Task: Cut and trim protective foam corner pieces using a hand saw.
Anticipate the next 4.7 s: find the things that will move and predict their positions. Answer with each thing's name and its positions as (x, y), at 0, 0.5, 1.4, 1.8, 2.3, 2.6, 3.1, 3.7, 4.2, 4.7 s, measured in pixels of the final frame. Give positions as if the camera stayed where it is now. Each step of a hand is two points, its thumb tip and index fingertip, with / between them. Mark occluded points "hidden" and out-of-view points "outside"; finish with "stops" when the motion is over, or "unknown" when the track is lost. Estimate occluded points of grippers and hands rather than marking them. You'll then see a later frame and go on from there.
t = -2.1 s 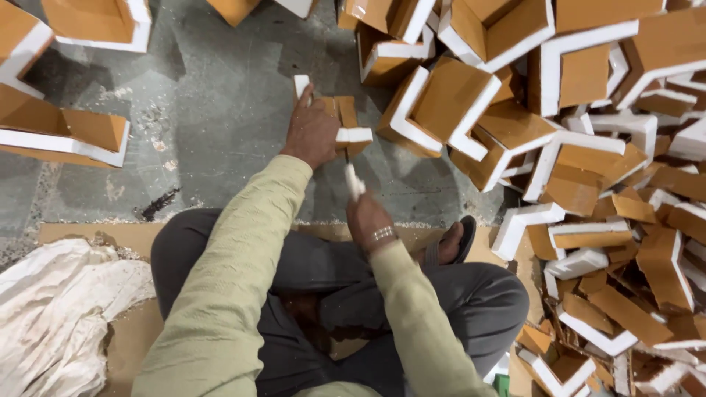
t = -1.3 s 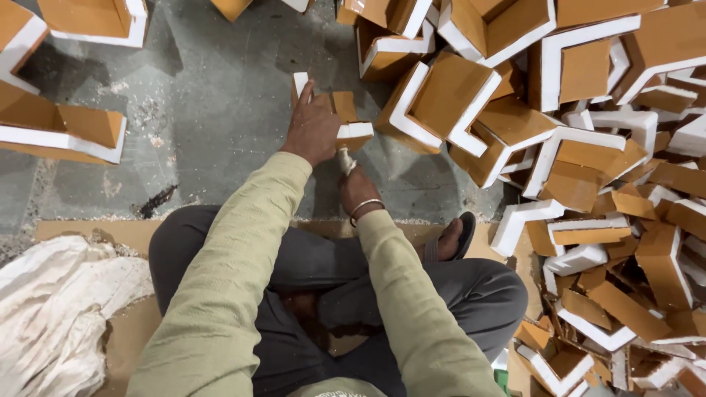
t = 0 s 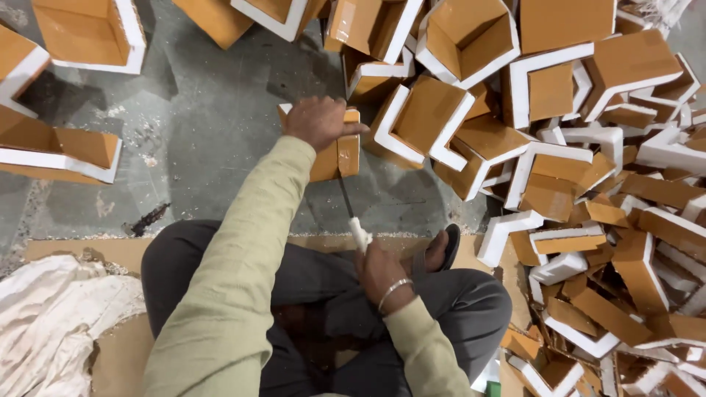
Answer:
hand saw with white wrapped handle: (353, 218) (344, 211) (323, 189) (336, 215) (326, 214) (324, 212) (386, 169) (378, 172) (370, 173) (358, 163)
brown and white foam corner piece: (320, 143) (320, 138) (430, 200) (53, 37) stops
brown and white foam corner piece: (276, 11) (276, 11) (276, 11) (276, 11) (276, 11) outside (300, 102) (327, 134) (330, 137) (339, 142)
left hand: (369, 128)/(335, 117) (357, 124)/(322, 115) (454, 231)/(436, 195) (100, 47)/(69, 44) (280, 41)/(268, 2) (310, 44)/(305, 14) (291, 117)/(314, 104) (320, 186)/(333, 174) (318, 127)/(318, 83) (328, 133)/(311, 100)
right hand: (358, 243)/(371, 234) (352, 237)/(361, 238) (348, 242)/(356, 238) (346, 242)/(356, 240) (339, 241)/(348, 238) (336, 241)/(346, 239) (372, 202)/(370, 218) (370, 200)/(373, 211) (365, 202)/(372, 205) (353, 195)/(365, 196)

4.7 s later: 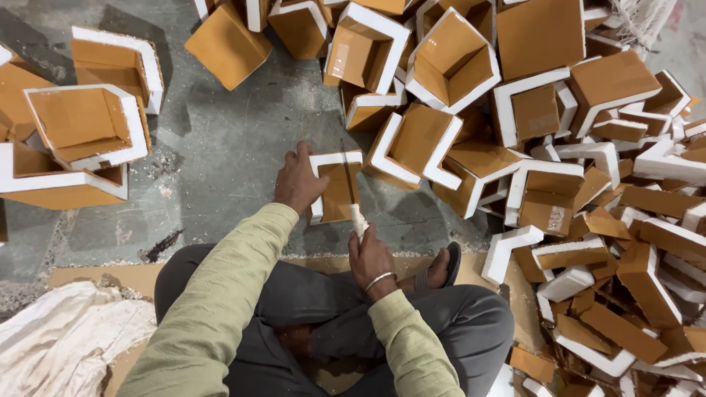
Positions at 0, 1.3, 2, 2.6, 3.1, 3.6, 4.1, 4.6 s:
hand saw with white wrapped handle: (355, 204) (347, 164) (351, 195) (354, 216) (354, 217) (356, 221) (344, 187) (330, 196)
brown and white foam corner piece: (334, 186) (333, 190) (333, 183) (334, 187) (336, 188) (337, 189) (337, 186) (318, 177)
left hand: (325, 179)/(308, 150) (329, 173)/(330, 164) (323, 168)/(328, 161) (324, 170)/(329, 158) (324, 169)/(330, 156) (327, 172)/(333, 158) (334, 183)/(330, 155) (304, 158)/(307, 145)
right hand: (353, 235)/(365, 234) (348, 197)/(358, 199) (353, 221)/(362, 223) (354, 235)/(365, 235) (355, 237)/(368, 235) (358, 242)/(369, 241) (350, 219)/(358, 210) (336, 220)/(348, 217)

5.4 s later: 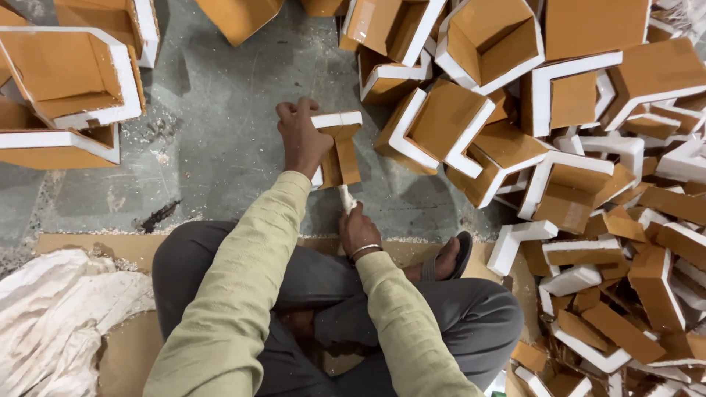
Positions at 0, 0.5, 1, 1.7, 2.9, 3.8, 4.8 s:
hand saw with white wrapped handle: (343, 186) (343, 186) (344, 185) (362, 210) (358, 195) (360, 205) (358, 192)
left hand: (319, 135)/(318, 113) (313, 132)/(316, 114) (309, 102)/(313, 97) (310, 102)/(307, 105) (329, 164)/(329, 154) (327, 163)/(330, 159) (328, 161)/(329, 160)
right hand: (344, 214)/(358, 206) (344, 213)/(358, 208) (345, 214)/(357, 214) (366, 246)/(379, 244) (358, 232)/(372, 230) (363, 243)/(376, 245) (356, 223)/(369, 225)

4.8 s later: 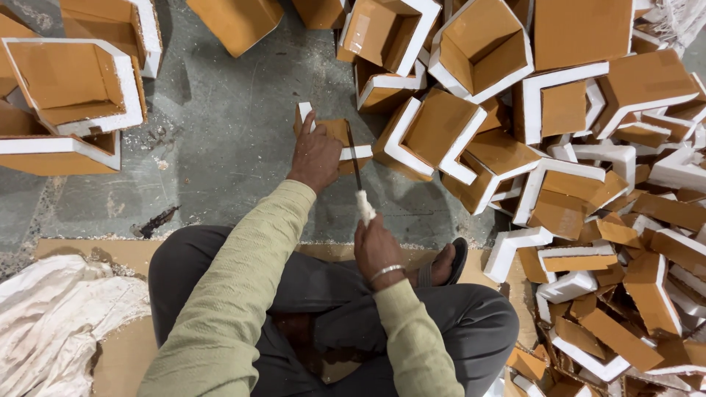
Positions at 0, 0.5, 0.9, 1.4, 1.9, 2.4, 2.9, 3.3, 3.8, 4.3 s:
hand saw with white wrapped handle: (361, 191) (358, 182) (360, 197) (357, 178) (350, 169) (352, 177) (352, 193) (348, 186) (350, 188) (363, 220)
brown and white foam corner piece: (331, 141) (331, 138) (333, 141) (335, 140) (332, 140) (337, 141) (338, 135) (335, 138) (339, 136) (333, 173)
left hand: (331, 161)/(332, 160) (333, 160)/(336, 158) (334, 160)/(335, 157) (337, 163)/(336, 159) (341, 160)/(336, 157) (334, 160)/(338, 156) (337, 158)/(336, 152) (336, 160)/(336, 153) (336, 155)/(333, 150) (356, 182)/(339, 149)
right hand: (359, 221)/(371, 223) (357, 214)/(369, 214) (358, 225)/(370, 224) (358, 211)/(367, 214) (354, 204)/(363, 205) (354, 209)/(364, 211) (354, 220)/(362, 218) (351, 214)/(361, 211) (352, 217)/(362, 215) (369, 254)/(383, 255)

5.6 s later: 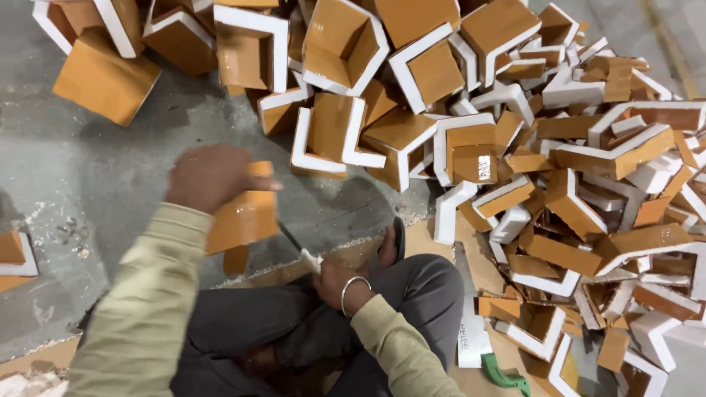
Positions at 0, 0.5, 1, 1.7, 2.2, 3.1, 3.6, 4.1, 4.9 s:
hand saw with white wrapped handle: (302, 251) (280, 251) (298, 250) (291, 249) (290, 250) (287, 250) (312, 206) stops
brown and white foam corner piece: (237, 210) (423, 255) outside outside stops
brown and white foam corner piece: (106, 79) (106, 79) (106, 79) (90, 64) (74, 60) (150, 76) (194, 150) (232, 156) (220, 173)
left hand: (284, 186)/(250, 170) (469, 297)/(475, 228) outside (103, 73)/(66, 38) (92, 110)/(85, 71) (211, 102)/(197, 68) (229, 172)/(230, 146) (195, 154)/(181, 125) (257, 186)/(263, 183)
right hand: (316, 277)/(326, 273) (317, 282)/(328, 276) (312, 274)/(324, 268) (306, 274)/(318, 265) (305, 277)/(314, 264) (304, 274)/(316, 262) (310, 244)/(324, 249) stops

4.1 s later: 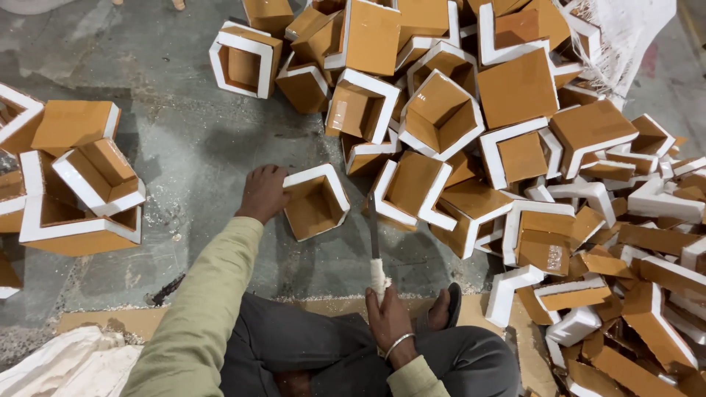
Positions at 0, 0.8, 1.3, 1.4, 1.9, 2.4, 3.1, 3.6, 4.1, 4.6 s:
hand saw with white wrapped handle: (375, 258) (375, 263) (375, 263) (374, 262) (363, 262) (346, 253) (345, 254) (338, 218) (340, 221) (341, 224)
brown and white foam corner piece: (316, 202) (302, 213) (306, 210) (305, 203) (314, 237) (321, 237) (325, 236) stops
left hand: (289, 194)/(286, 170) (331, 231)/(337, 229) (293, 204)/(295, 184) (287, 214)/(280, 184) (319, 243)/(289, 210) (315, 219)/(313, 207) (318, 218)/(319, 212) (318, 218)/(322, 213) (322, 217)/(325, 214) (324, 217)/(326, 215)
right hand: (369, 290)/(378, 296) (366, 294)/(377, 300) (367, 295)/(378, 300) (367, 296)/(377, 300) (360, 291)/(370, 291) (345, 283)/(358, 280) (345, 284)/(358, 281) (340, 245)/(352, 245) (344, 255)/(354, 256) (344, 257)/(352, 261)

